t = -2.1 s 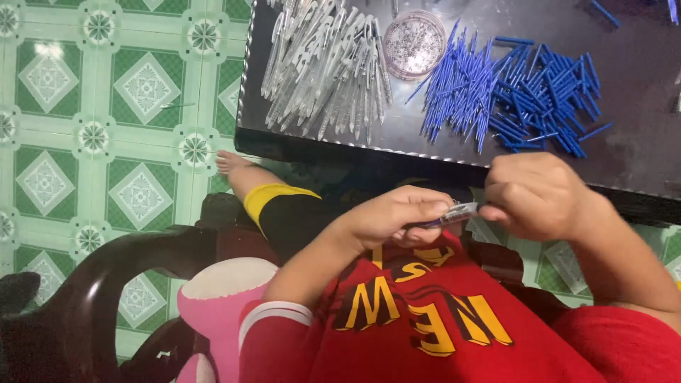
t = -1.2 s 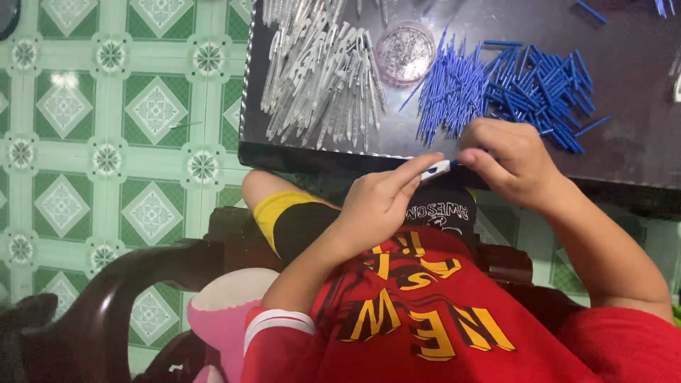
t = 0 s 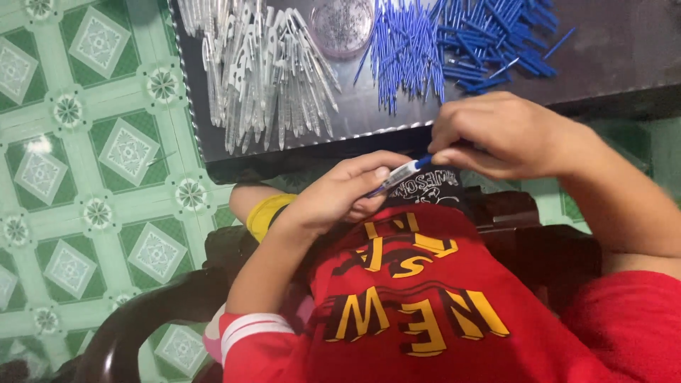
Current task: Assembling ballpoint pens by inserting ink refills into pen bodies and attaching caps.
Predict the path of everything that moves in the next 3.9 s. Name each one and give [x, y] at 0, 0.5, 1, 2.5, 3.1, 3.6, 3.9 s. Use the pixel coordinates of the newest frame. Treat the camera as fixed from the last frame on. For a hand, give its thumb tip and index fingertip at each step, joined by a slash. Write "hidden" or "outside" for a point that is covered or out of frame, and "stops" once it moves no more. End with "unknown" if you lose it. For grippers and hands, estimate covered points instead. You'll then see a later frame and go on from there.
clear pen barrel with white clip: [392, 179] [376, 186] [376, 239] [400, 44] [392, 81] [320, 87] hidden
dark blue pen plunger tube: [427, 161] [410, 166] [444, 223] hidden hidden hidden hidden
left hand: [386, 172]/[411, 167] [361, 178]/[393, 165] [362, 252]/[383, 236] [418, 58]/[390, 61] [402, 73]/[427, 33] [345, 41]/[349, 5] [320, 48]/[315, 34]
right hand: [438, 162]/[437, 149] [417, 163]/[440, 163] [464, 225]/[446, 211] [416, 27]/[410, 31] [465, 2]/outside outside outside

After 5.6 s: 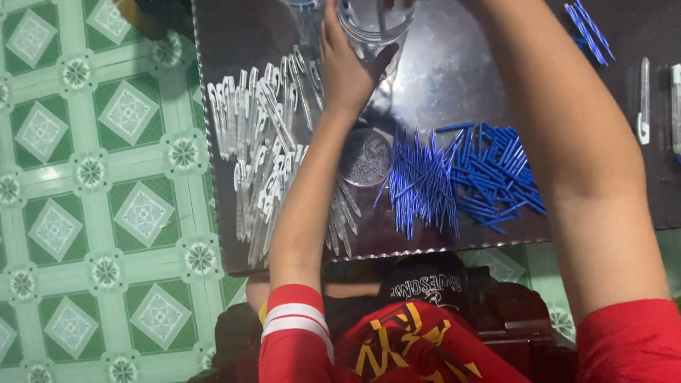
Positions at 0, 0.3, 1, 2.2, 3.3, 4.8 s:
clear pen barrel with white clip: hidden [396, 233] outside outside outside [404, 260]
dark blue pen plunger tube: hidden [442, 231] hidden outside outside [506, 210]
tall clear plastic jar: [375, 32] [375, 52] stops
left hand: [400, 45]/[327, 1] [416, 234]/[386, 208] outside/[407, 364] outside outside [413, 267]/[405, 256]

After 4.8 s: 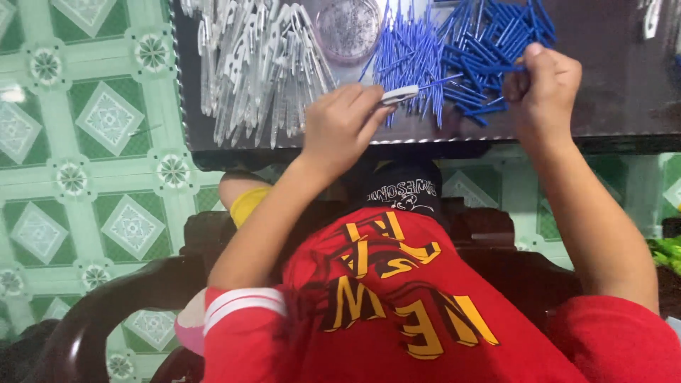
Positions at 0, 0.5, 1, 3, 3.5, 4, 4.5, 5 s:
clear pen barrel with white clip: [381, 99] [394, 65] [398, 52] hidden hidden hidden hidden hidden
clear pen barrel with white clip: hidden hidden hidden hidden hidden hidden [357, 132] [349, 234]
left hand: [390, 105]/[383, 97] [392, 71]/[382, 74] [378, 53]/[386, 50] outside outside outside [358, 131]/[346, 86] [355, 255]/[308, 232]
right hand: [529, 46]/[530, 85] [527, 11]/[530, 33] [419, 66]/[418, 42] unknown

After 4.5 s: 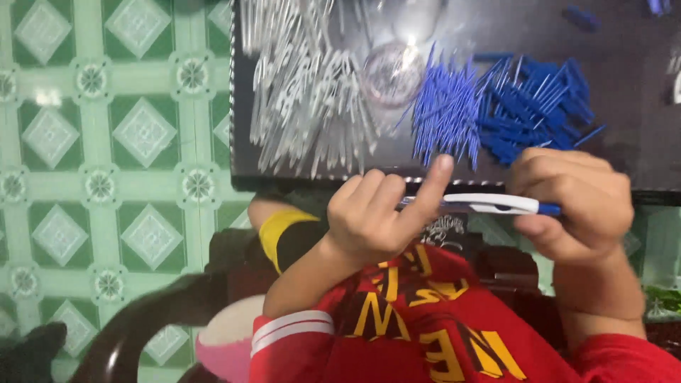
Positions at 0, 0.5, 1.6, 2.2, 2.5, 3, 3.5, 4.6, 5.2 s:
clear pen barrel with white clip: [452, 202] [448, 303] [433, 315] [429, 168] [443, 167] [431, 162] [421, 160] [381, 118] [369, 79]
dark blue pen plunger tube: [549, 210] hidden [584, 288] [568, 120] hidden hidden hidden hidden hidden
left hand: [452, 201]/[448, 161] [455, 325]/[397, 291] [414, 315]/[395, 311] [420, 172]/[423, 187] [436, 171]/[426, 178] [433, 167]/[419, 162] [393, 182]/[407, 155] [397, 91]/[406, 89] [367, 70]/[374, 73]
right hand: [519, 220]/[528, 212] [549, 348]/[553, 297] [635, 295]/[614, 271] [558, 112]/[557, 122] [541, 129]/[540, 125] [458, 163]/[445, 149] [455, 163]/[451, 153] [492, 78]/[486, 69] [469, 85]/[468, 59]

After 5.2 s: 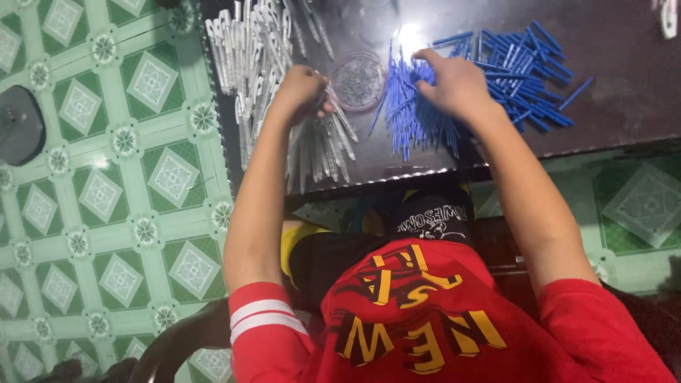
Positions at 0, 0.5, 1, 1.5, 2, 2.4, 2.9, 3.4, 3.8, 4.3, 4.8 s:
clear pen barrel with white clip: hidden hidden hidden hidden outside outside outside [407, 121] [404, 231] [385, 249] [389, 235]
dark blue pen plunger tube: hidden hidden hidden hidden hidden hidden hidden hidden hidden [456, 240] [440, 219]
left hand: [319, 91]/[326, 91] [233, 10]/[236, 14] [264, 11]/[253, 14] outside outside outside outside [385, 120]/[393, 99] [392, 242]/[396, 203] [364, 259]/[378, 261] [392, 246]/[429, 228]

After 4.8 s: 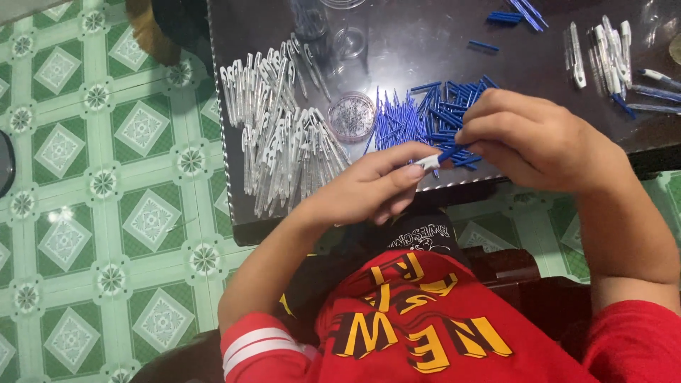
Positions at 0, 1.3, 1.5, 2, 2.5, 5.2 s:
clear pen barrel with white clip: [413, 169] [370, 163] [385, 169] [319, 203] [356, 185] hidden
dark blue pen plunger tube: [451, 152] [487, 109] hidden hidden hidden hidden
left hand: [419, 171]/[442, 164] [379, 161]/[391, 156] [395, 168]/[407, 165] [377, 205]/[378, 204] [379, 190]/[383, 181] [287, 64]/[271, 58]
right hand: [475, 146]/[462, 135] [479, 103]/[485, 100] [462, 122]/[468, 105] [385, 193]/[375, 183] [402, 180]/[397, 178] outside

